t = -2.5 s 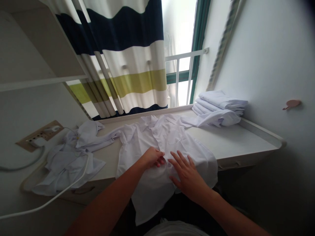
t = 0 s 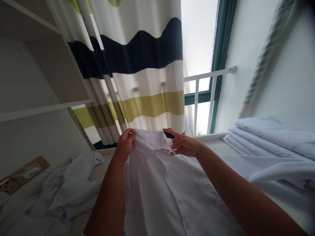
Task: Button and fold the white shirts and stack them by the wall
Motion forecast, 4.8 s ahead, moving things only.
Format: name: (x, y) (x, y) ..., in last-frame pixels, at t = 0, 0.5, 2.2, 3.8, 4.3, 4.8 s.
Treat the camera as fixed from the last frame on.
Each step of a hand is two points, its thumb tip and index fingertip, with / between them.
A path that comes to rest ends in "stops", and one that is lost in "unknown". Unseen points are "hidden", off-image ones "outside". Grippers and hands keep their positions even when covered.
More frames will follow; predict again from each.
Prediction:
white long-sleeved button-up shirt: (170, 200) (169, 200) (172, 227) (181, 205) (202, 210) (230, 208)
left hand: (138, 131)/(137, 134) (143, 133)/(143, 136) (61, 190)/(58, 191) (200, 172)/(199, 175) (267, 180)/(255, 166) (271, 154)/(265, 158)
right hand: (172, 148)/(164, 132) (169, 150)/(162, 139) (246, 148)/(252, 149) outside outside unknown

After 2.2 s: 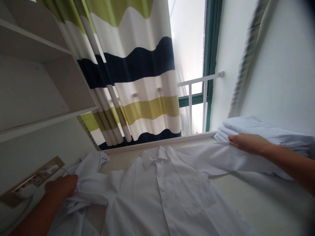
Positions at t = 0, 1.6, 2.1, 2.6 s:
white long-sleeved button-up shirt: (166, 206) (175, 192) (191, 194) (207, 188)
left hand: (77, 183)/(75, 184) (187, 163)/(187, 166) (242, 168)/(235, 158) (243, 148)/(240, 151)
right hand: (229, 144)/(234, 145) outside outside outside

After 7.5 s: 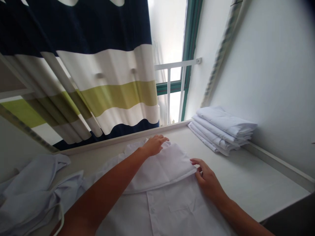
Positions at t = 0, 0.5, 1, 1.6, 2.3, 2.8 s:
white long-sleeved button-up shirt: (155, 206) (157, 193) (156, 192) (157, 190) (159, 192) (164, 200)
left hand: (162, 147)/(168, 141) (171, 148)/(178, 145) (180, 140)/(180, 143) (185, 140)/(187, 142) (187, 147)/(188, 146) (186, 157)/(189, 146)
right hand: (195, 169)/(191, 161) (200, 167)/(197, 167) (203, 169)/(195, 161) (205, 172)/(193, 157) (204, 182)/(203, 162) (201, 180)/(198, 163)

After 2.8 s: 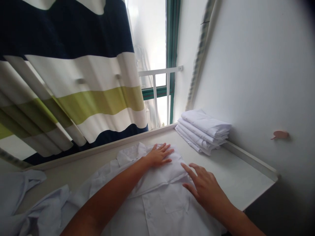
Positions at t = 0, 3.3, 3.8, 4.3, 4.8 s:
white long-sleeved button-up shirt: (150, 210) (139, 229) outside (150, 219) (147, 220)
right hand: (186, 183)/(182, 166) (93, 235)/(90, 209) (137, 144)/(120, 146) (167, 153)/(167, 155) (164, 159)/(166, 158)

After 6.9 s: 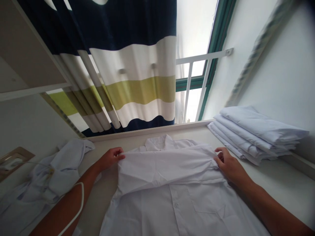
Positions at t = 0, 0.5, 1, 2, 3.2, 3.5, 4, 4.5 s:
white long-sleeved button-up shirt: (171, 203) (173, 202) (171, 199) (168, 202) (163, 185) (162, 171) stops
left hand: (127, 156)/(123, 158) (128, 154)/(126, 154) (120, 192)/(129, 182) (110, 199)/(125, 182) (146, 135)/(144, 138) (147, 122)/(143, 125) unknown
right hand: (215, 157)/(216, 153) (217, 155)/(218, 150) (202, 179)/(195, 164) (203, 183)/(193, 166) (166, 131)/(167, 132) (164, 121)/(166, 121) (185, 121)/(187, 123) (192, 123)/(193, 126)

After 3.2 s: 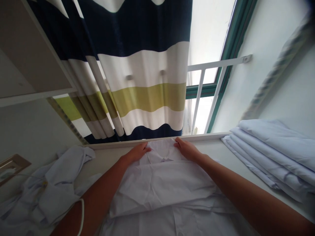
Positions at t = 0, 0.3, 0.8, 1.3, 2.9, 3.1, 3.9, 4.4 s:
white long-sleeved button-up shirt: (170, 210) (168, 191) (168, 190) (168, 190) (185, 210) (187, 215) outside outside
left hand: (151, 147)/(149, 149) (153, 132)/(149, 134) unknown
right hand: (175, 143)/(176, 144) (172, 131)/(174, 131) (196, 132)/(198, 134) (204, 135)/(204, 138) outside outside outside outside

